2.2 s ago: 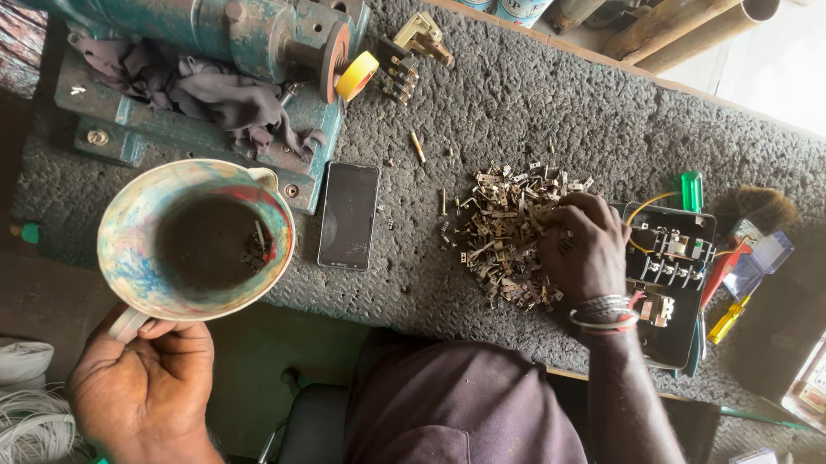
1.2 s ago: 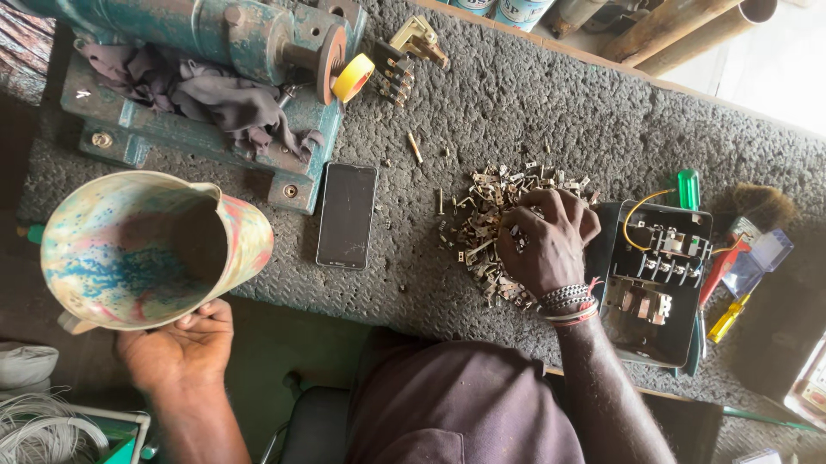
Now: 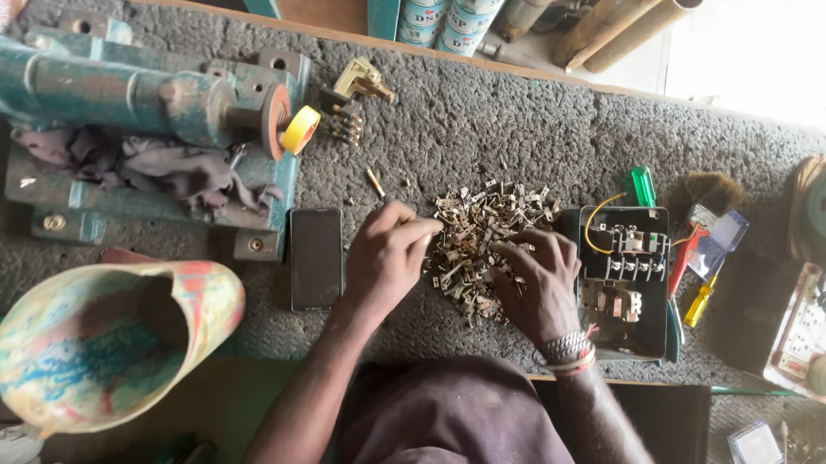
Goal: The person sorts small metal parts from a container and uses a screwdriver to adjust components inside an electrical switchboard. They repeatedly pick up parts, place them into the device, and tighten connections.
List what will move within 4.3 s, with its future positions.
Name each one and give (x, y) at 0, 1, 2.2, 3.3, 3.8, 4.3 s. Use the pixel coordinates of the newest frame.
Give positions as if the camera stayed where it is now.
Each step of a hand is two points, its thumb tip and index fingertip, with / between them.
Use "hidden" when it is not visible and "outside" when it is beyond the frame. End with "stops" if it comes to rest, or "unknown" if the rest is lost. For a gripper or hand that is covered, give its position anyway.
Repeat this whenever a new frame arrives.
pile of small metal parts: (488, 245) (484, 230) (493, 238) (493, 233) (496, 234) (502, 230)
left hand: (431, 235)/(437, 224) (442, 230)/(453, 231) (441, 239)/(444, 236) (426, 255)/(425, 246) (436, 264)/(432, 256) (463, 304)/(471, 293)
right hand: (496, 271)/(495, 245) (501, 271)/(478, 225) (505, 283)/(501, 271) (476, 273)/(478, 268) (517, 266)/(518, 256) (523, 276)/(519, 258)

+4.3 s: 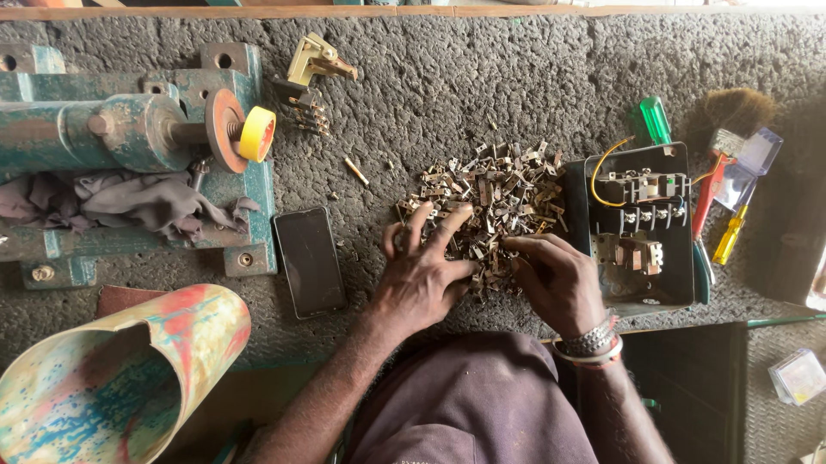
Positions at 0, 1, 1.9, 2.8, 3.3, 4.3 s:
pile of small metal parts: (490, 209) (503, 221) (503, 222) (489, 212) (489, 212) (510, 220)
left hand: (459, 289)/(465, 278) (457, 287)/(456, 263) (448, 256)/(466, 233) (432, 259)/(433, 248) (447, 243)/(451, 222) (482, 237)/(478, 236)
right hand: (516, 259)/(510, 239) (515, 274)/(512, 247) (484, 297)/(461, 282) (497, 241)/(476, 213) (503, 238)/(495, 204) (523, 266)/(526, 232)

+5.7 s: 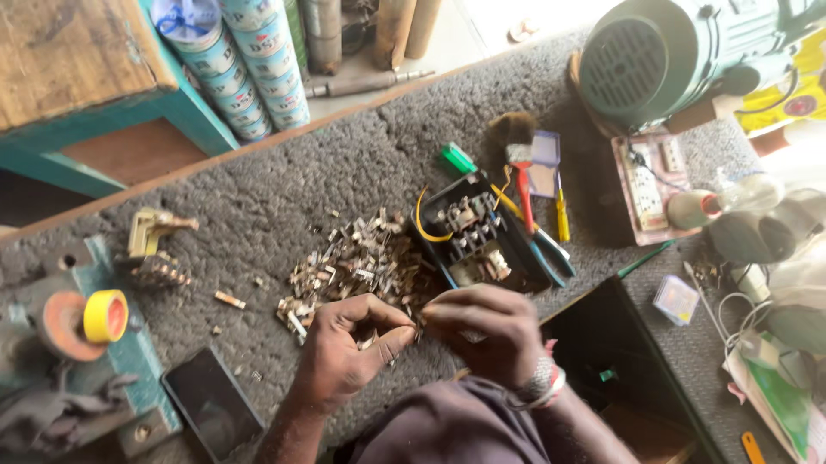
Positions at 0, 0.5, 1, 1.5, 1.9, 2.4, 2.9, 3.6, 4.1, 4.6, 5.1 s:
yellow-handled screwdriver: (561, 213) (566, 211) (602, 170) (512, 168) (492, 182) (473, 190) (473, 193) (479, 195) (472, 196) (477, 203) (473, 197)
small metal screw: (418, 325) (445, 190) hidden hidden hidden hidden hidden hidden hidden hidden hidden
left hand: (408, 335)/(405, 331) (443, 194)/(446, 189) (439, 225)/(446, 216) (442, 222)/(449, 215) (440, 213)/(445, 216) (434, 209)/(447, 215) (431, 195)/(442, 212) (436, 193)/(445, 211) (433, 194)/(446, 209) (433, 202)/(444, 212) (440, 208)/(446, 214)
right hand: (438, 315)/(438, 308) (557, 226)/(576, 214) (599, 172)/(617, 164) (514, 168)/(530, 139) (496, 185)/(509, 155) (474, 200)/(481, 170) (474, 200)/(477, 174) (474, 210)/(500, 178) (470, 210)/(494, 185) (473, 211)/(504, 191) (467, 208)/(497, 186)

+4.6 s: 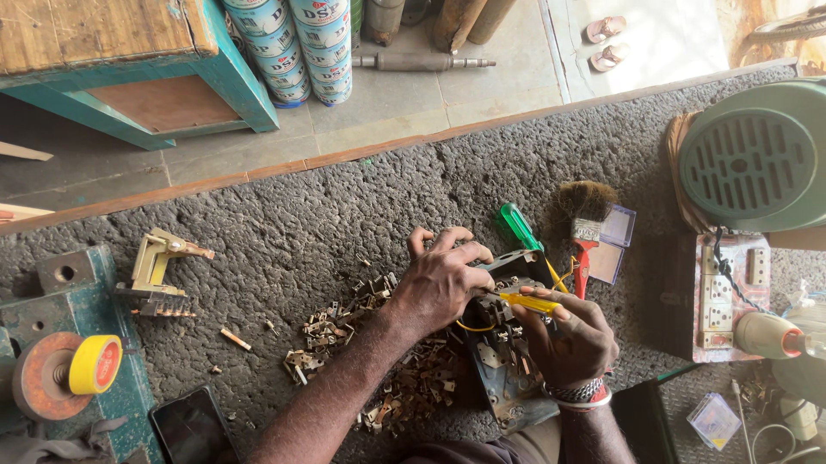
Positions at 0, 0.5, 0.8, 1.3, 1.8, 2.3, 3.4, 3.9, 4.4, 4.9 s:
right hand: (518, 307)/(564, 309) (514, 307)/(559, 307) (517, 307)/(562, 307) (511, 315)/(547, 299) (507, 312)/(545, 303) (513, 308)/(551, 301) (516, 315)/(551, 308) (520, 300)/(560, 291) (519, 298)/(559, 293) (514, 305)/(555, 298)

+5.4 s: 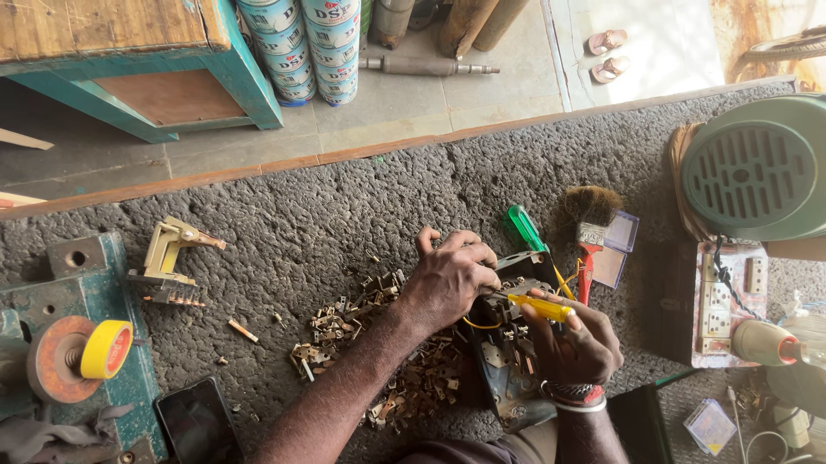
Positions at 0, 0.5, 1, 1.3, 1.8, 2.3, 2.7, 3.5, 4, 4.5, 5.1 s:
right hand: (525, 309)/(564, 307) (526, 317)/(559, 312) (526, 313)/(561, 304) (524, 309)/(564, 299) (529, 304)/(568, 297) (525, 308)/(564, 304) (534, 304)/(580, 299) (528, 310)/(570, 305) (523, 306)/(569, 307) (522, 314)/(564, 306) (524, 306)/(569, 301)

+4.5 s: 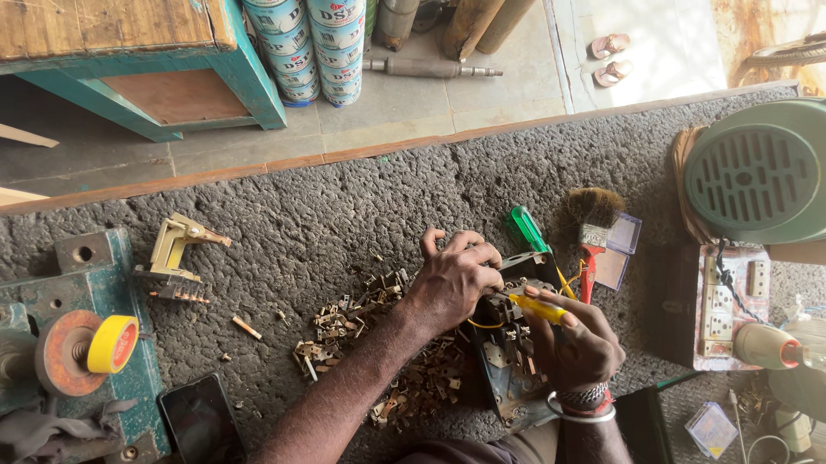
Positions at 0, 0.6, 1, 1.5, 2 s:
right hand: (524, 313)/(566, 305) (526, 305)/(571, 300) (524, 305)/(569, 303) (521, 307)/(562, 299) (521, 297)/(529, 298)

